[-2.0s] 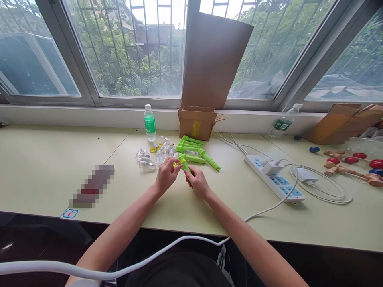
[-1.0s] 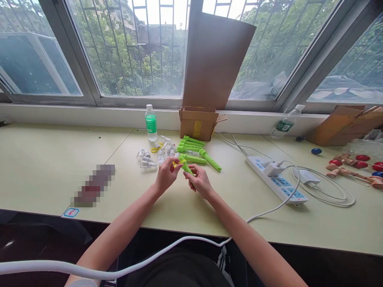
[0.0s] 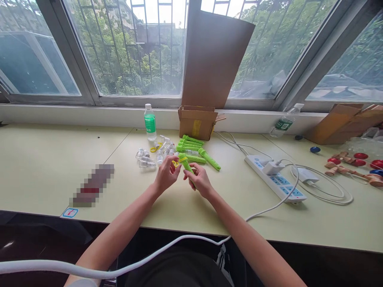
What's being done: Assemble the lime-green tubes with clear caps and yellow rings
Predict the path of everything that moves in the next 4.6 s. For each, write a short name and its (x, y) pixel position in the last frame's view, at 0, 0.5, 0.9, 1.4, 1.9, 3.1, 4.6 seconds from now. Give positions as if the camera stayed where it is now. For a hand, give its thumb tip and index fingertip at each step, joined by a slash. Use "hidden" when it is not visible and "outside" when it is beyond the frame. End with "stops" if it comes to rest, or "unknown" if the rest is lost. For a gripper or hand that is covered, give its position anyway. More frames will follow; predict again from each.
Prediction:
right hand: (185, 171)/(186, 170) (184, 172)/(185, 170) (184, 172)/(185, 170) (184, 172)/(185, 170) (184, 172)/(186, 171) (186, 170)/(184, 171) (191, 166)/(186, 172)

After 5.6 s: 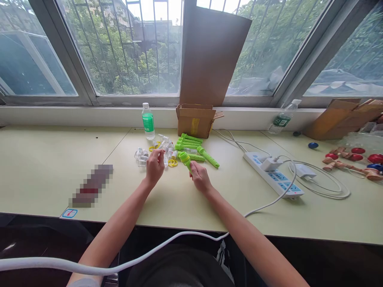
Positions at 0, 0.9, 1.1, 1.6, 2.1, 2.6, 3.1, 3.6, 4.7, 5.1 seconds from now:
left hand: (163, 154)/(166, 154) (176, 166)/(175, 157) (179, 167)/(179, 161) (179, 167)/(178, 161) (179, 165)/(179, 155) (174, 160)/(176, 154) (174, 159)/(169, 156) (174, 161)/(170, 156) (169, 159)/(170, 153) (173, 159)/(170, 149)

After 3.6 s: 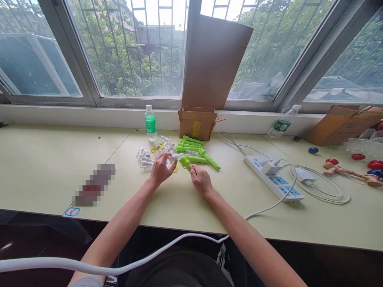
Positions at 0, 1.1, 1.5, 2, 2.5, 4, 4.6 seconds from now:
right hand: (191, 168)/(188, 172) (188, 170)/(187, 169) (187, 171)/(186, 169) stops

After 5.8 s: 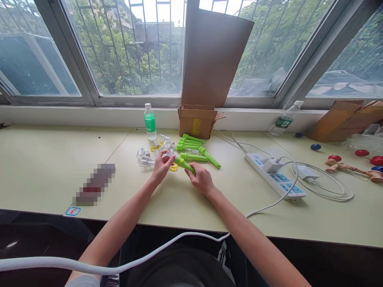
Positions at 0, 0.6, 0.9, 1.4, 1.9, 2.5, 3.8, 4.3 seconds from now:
clear plastic cap: (171, 155) (169, 155) (168, 156) (166, 158) (161, 148) (163, 153) (169, 160) (169, 160)
left hand: (175, 157)/(170, 153) (172, 155)/(170, 152) (170, 158)/(168, 154) (171, 165)/(165, 158) (158, 153)/(156, 150) (155, 151)/(158, 149) (167, 155)/(168, 155) (167, 155)/(168, 156)

